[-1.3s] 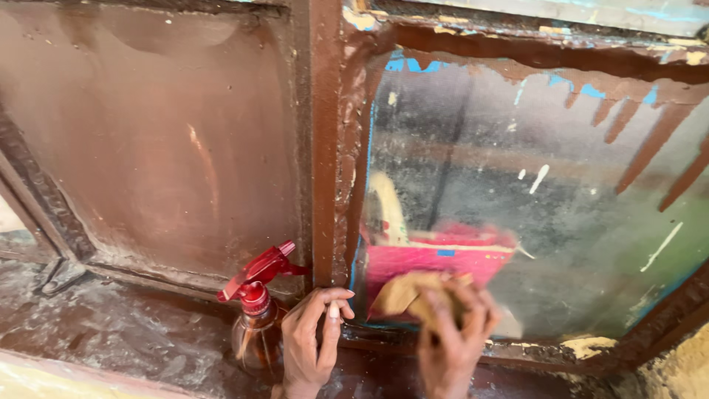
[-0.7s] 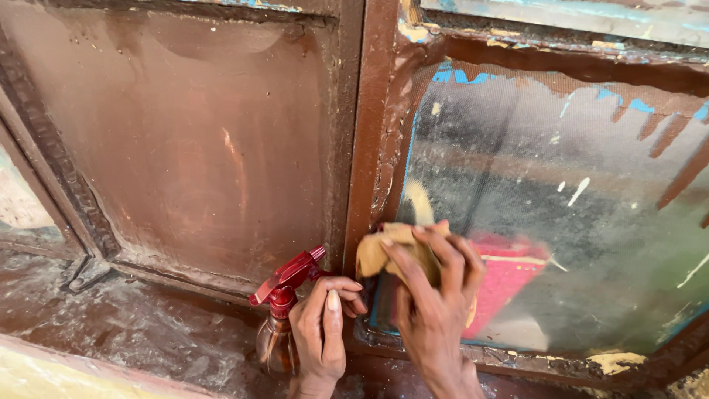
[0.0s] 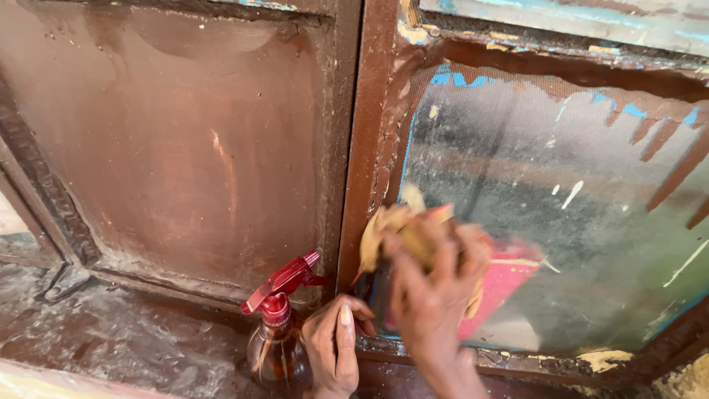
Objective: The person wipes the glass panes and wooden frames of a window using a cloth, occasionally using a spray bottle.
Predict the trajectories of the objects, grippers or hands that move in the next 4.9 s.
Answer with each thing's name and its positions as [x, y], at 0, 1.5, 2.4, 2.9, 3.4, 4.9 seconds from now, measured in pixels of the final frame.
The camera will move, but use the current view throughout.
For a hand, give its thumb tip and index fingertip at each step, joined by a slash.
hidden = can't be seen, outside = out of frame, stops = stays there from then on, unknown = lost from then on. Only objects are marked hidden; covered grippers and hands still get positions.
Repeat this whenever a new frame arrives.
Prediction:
tan cloth with red edge: [415, 246] [475, 254] [484, 235] [441, 164] [452, 169] [483, 156]
left hand: [344, 308]/[366, 316] [369, 310]/[372, 277] [398, 292]/[401, 262] [402, 292]/[402, 261] [426, 250]/[433, 206] [426, 221]/[444, 169]
right hand: [405, 258]/[391, 237] [473, 277]/[485, 238] [474, 259]/[467, 230] [433, 210]/[415, 169] [437, 214]/[435, 172] [464, 184]/[476, 147]

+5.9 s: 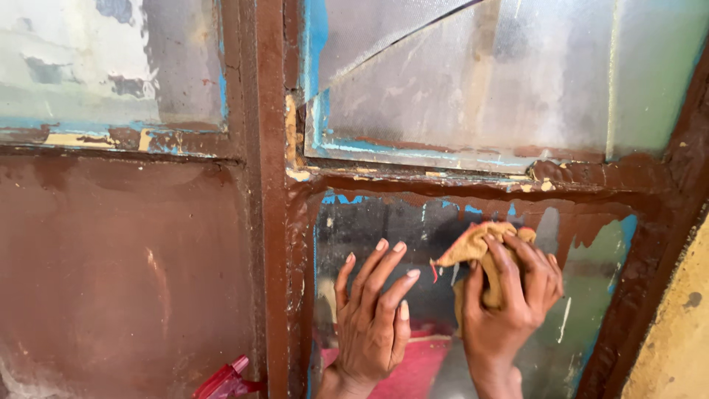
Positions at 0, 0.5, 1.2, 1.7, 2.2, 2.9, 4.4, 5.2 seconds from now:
tan cloth with red edge: [485, 257] [513, 243] [578, 228] [608, 251] [580, 242] [578, 308] [517, 301] [514, 306]
left hand: [403, 306]/[412, 273] [441, 277]/[446, 240] [512, 267]/[519, 224] [507, 296]/[529, 250] [506, 298]/[529, 251] [505, 299]/[528, 252] [432, 337]/[439, 299] [434, 336]/[444, 298]
right hand: [476, 264]/[490, 238] [506, 259]/[520, 233] [571, 234]/[579, 208] [605, 253]/[622, 228] [573, 251]/[585, 227] [572, 312]/[584, 289] [489, 313]/[506, 291] [495, 322]/[500, 303]

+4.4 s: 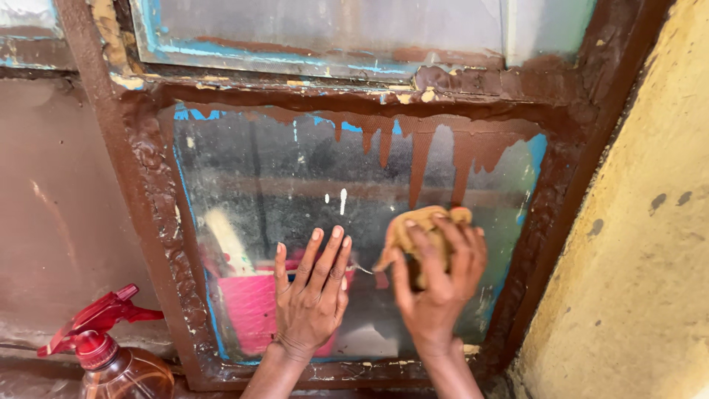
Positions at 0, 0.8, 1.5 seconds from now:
tan cloth with red edge: [425, 242] [427, 247] [381, 273]
right hand: [397, 254]/[413, 230] [407, 263]/[411, 244] [365, 289]/[355, 276]

